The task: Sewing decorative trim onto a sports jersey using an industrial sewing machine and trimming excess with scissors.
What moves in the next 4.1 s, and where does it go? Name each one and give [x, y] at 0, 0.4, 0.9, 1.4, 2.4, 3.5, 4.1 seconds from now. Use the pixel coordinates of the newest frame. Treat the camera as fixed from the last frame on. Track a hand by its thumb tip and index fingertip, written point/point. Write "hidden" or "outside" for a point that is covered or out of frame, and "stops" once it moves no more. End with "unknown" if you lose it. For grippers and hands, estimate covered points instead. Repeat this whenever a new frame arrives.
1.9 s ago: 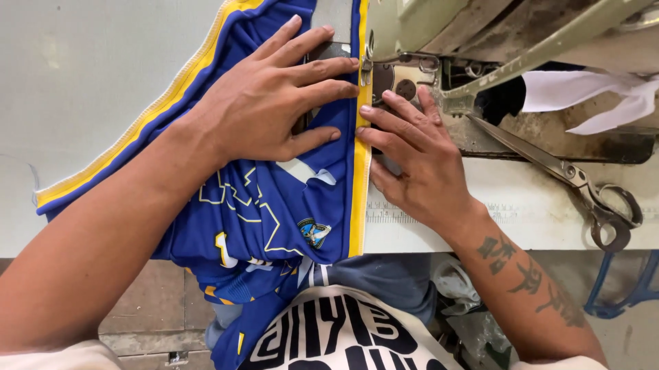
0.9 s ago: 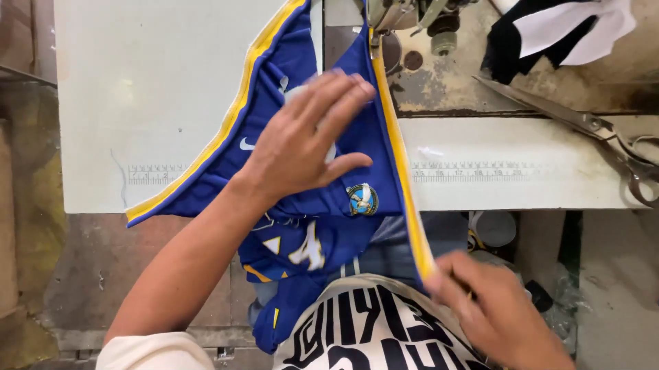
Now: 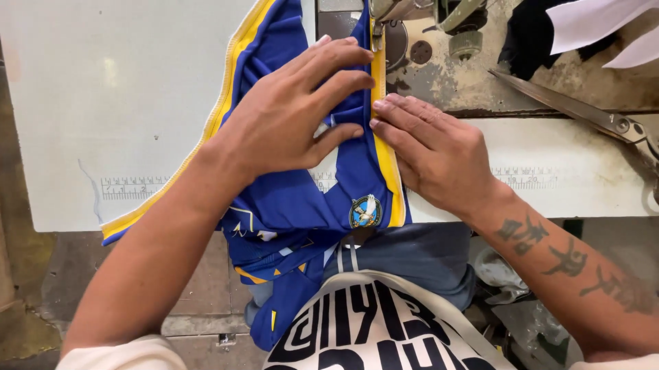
blue sports jersey: [283, 211] [282, 197] [277, 179] [256, 201] [267, 188] [235, 179] [252, 189]
yellow and blue trim strip: [383, 149] [383, 142] [386, 135] [407, 136] [380, 136] [407, 146] [386, 143]
left hand: [365, 125]/[371, 82] [359, 125]/[367, 81] [356, 93]/[369, 41] [389, 175]/[355, 111] [352, 134]/[369, 66] [391, 182]/[357, 126] [360, 120]/[368, 84]
right hand: [379, 147]/[372, 121] [380, 136]/[371, 114] [384, 116]/[378, 74] [430, 109]/[402, 94] [382, 145]/[374, 123] [414, 120]/[400, 104] [387, 148]/[377, 134]

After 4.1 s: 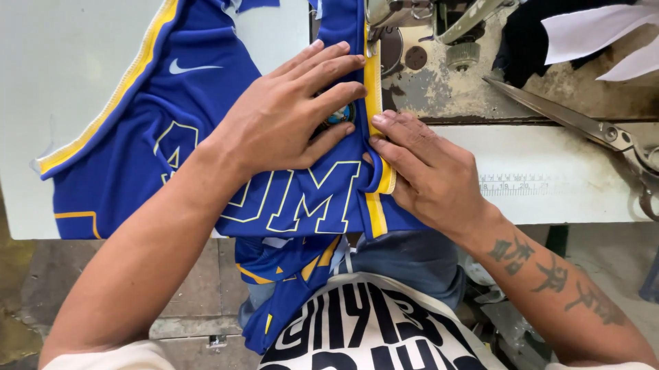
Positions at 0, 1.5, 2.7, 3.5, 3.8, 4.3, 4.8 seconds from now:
blue sports jersey: [242, 195] [198, 159] [210, 138] [182, 131] [181, 125] [177, 93] [137, 48]
yellow and blue trim strip: [379, 149] [415, 139] [374, 123] [379, 124] [377, 126] [376, 118] [407, 122]
left hand: [353, 126]/[362, 89] [364, 138]/[355, 106] [350, 123]/[364, 49] [357, 126]/[360, 86] [354, 124]/[360, 88] [347, 90]/[359, 53] [311, 97]/[318, 23]
right hand: [380, 155]/[371, 140] [402, 112]/[406, 87] [374, 119]/[365, 97] [380, 140]/[371, 115] [375, 141]/[367, 119] [370, 122]/[363, 92] [395, 100]/[396, 64]

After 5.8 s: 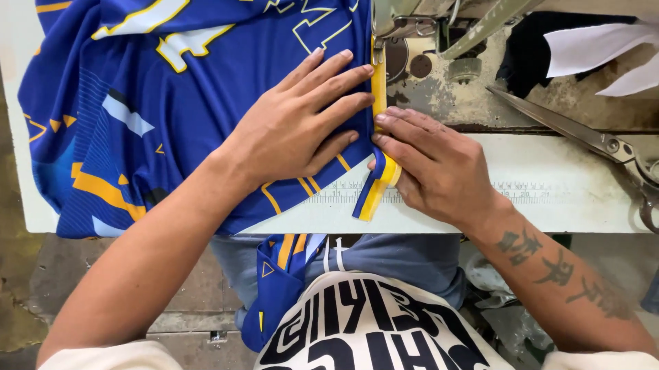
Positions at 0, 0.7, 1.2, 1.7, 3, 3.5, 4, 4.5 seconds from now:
blue sports jersey: [185, 77] [176, 45] [168, 56] [175, 50] [161, 50] [141, 40] [83, 80] [99, 131]
yellow and blue trim strip: [383, 154] [378, 132] [375, 137] [376, 127] [370, 111] [360, 72] [272, 95] [288, 163]
large metal scissors: [613, 147] [613, 147] [613, 147] [613, 147] [613, 147] [613, 147] [613, 147] [481, 194]
left hand: [358, 132]/[369, 96] [349, 95]/[364, 66] [339, 106]/[370, 85] [336, 113]/[369, 104] [387, 92]/[380, 0] [371, 64]/outside [286, 97]/outside [312, 185]/[249, 81]
right hand: [386, 160]/[374, 136] [371, 144]/[369, 107] [381, 169]/[369, 131] [372, 166]/[371, 133] unknown

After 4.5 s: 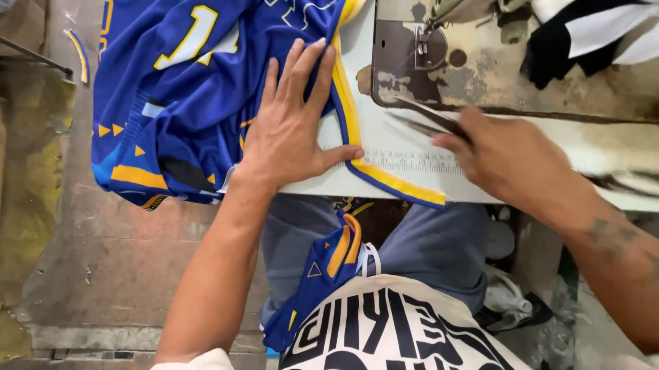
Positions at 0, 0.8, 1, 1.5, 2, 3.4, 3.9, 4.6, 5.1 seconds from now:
blue sports jersey: [201, 82] [238, 191] [221, 165] [229, 124] [238, 125] [240, 126] [258, 92] [279, 112] [276, 106]
yellow and blue trim strip: [350, 128] [374, 169] [309, 251] [306, 245] [311, 248] hidden hidden hidden hidden
large metal scissors: [525, 154] [625, 131] [639, 127] stops
left hand: [366, 154]/[332, 50] [229, 95]/[174, 52] [235, 81]/[194, 17] [362, 100]/[353, 18] [377, 121]/[368, 36] outside [435, 112]/[438, 90] [453, 122]/[459, 70] [435, 148]/[404, 65]
right hand: [442, 144]/[470, 137] [534, 89]/[564, 60] [446, 66]/[453, 47] [432, 71]/[435, 71] [424, 62]/[455, 32] [466, 119]/[470, 102] [421, 114]/[410, 124] [431, 210]/[439, 193] [563, 175]/[598, 123]

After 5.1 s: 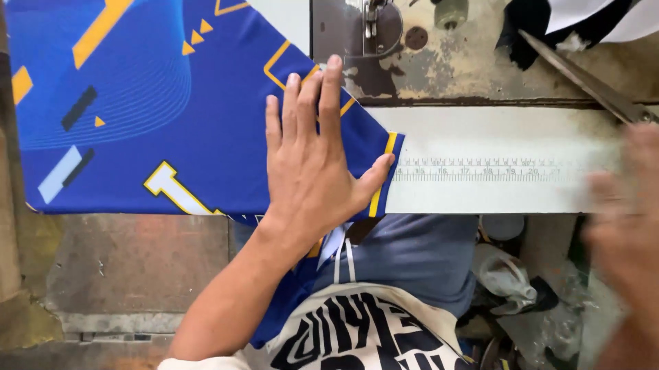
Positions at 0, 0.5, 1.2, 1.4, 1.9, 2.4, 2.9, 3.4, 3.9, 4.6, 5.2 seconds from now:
blue sports jersey: [185, 134] [200, 149] [207, 156] [209, 153] [199, 138] [199, 132] [198, 126] [198, 126] [199, 130] [198, 125] [196, 123]
large metal scissors: [630, 111] [568, 172] [499, 240] [501, 244] [605, 94] [592, 86] stops
left hand: [390, 160]/[333, 71] [414, 171]/[318, 84] [420, 180]/[317, 82] [420, 181]/[315, 83] [415, 146]/[328, 50] [356, 162]/[374, 103] [359, 129]/[373, 62] [360, 130]/[379, 79] [360, 130]/[382, 83] [402, 159]/[396, 142] [349, 128]/[361, 98]

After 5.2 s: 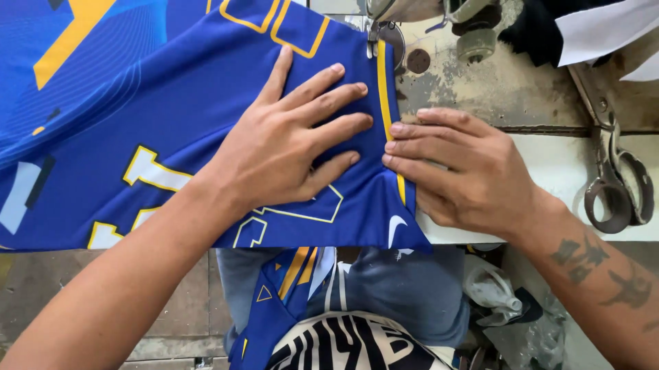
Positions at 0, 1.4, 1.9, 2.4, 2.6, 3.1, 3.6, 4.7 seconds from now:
blue sports jersey: [180, 139] [196, 136] [185, 116] [208, 118] [186, 109] [175, 90] [181, 98] [183, 76]
yellow and blue trim strip: hidden hidden hidden hidden hidden [64, 227] [66, 251] hidden
large metal scissors: [603, 111] [628, 129] outside [606, 111] [609, 92] stops
left hand: [357, 153]/[369, 122] outside outside unknown
right hand: [401, 173]/[382, 162] [629, 147]/[641, 133] [591, 5]/outside [502, 80]/[514, 60] [373, 129]/[402, 124] [422, 254]/[432, 225] [427, 194]/[393, 172] [397, 160]/[378, 140]

